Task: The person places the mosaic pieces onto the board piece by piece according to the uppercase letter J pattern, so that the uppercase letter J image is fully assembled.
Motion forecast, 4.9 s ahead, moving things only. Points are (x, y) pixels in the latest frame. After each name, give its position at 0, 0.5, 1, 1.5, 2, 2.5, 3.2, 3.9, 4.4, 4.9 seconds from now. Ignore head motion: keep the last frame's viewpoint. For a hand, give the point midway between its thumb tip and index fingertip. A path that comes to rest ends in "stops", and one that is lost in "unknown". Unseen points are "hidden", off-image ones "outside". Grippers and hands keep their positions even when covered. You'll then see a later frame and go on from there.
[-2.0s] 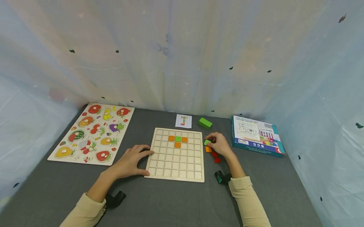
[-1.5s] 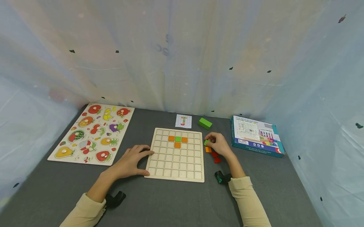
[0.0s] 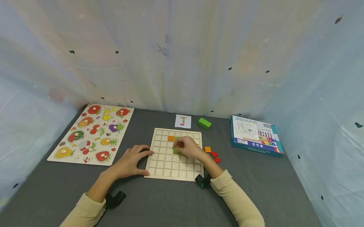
right hand: (172, 150) (172, 150) (172, 150) (173, 150) (173, 151) (173, 151) (173, 151) (185, 145) (207, 149) (206, 150)

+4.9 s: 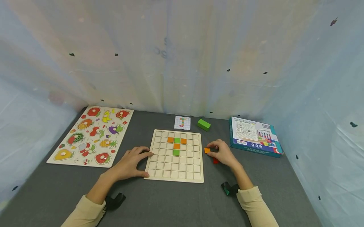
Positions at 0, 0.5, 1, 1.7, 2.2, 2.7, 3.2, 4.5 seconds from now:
orange square tile: (207, 150) (207, 150) (207, 150) (206, 150) (186, 154) (175, 159) stops
right hand: (205, 151) (204, 151) (204, 151) (202, 151) (182, 155) (172, 158) stops

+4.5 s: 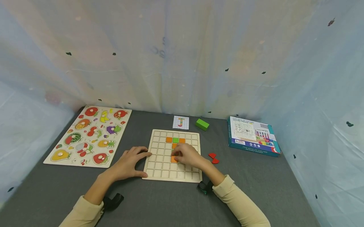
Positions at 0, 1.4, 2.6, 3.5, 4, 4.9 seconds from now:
right hand: (170, 158) (170, 159) (213, 157) (210, 155) stops

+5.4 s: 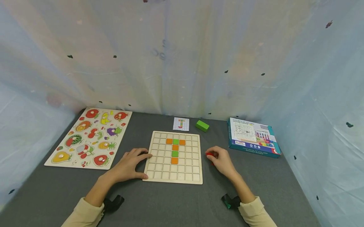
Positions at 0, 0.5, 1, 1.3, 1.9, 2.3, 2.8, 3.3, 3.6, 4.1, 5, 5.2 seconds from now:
red quarter-circle tile: (209, 154) (194, 161) (183, 164) (176, 168) (174, 167) stops
right hand: (204, 155) (190, 161) (179, 165) (173, 167) (170, 167) (169, 167) (170, 168) (170, 168) (169, 167) (170, 165) (173, 183) (172, 183)

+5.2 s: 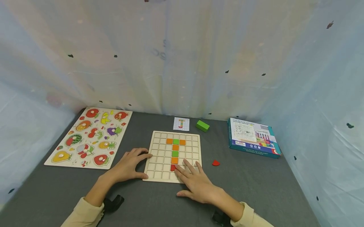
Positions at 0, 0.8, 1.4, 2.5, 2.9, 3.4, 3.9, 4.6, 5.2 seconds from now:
red quarter-circle tile: (216, 163) (216, 163) (216, 163) (216, 164) (210, 162) (186, 160) (168, 164) (167, 167) (166, 167)
right hand: (173, 183) (208, 163) (212, 163) (212, 165) (206, 164) (183, 161) (164, 165) (162, 167) (162, 167)

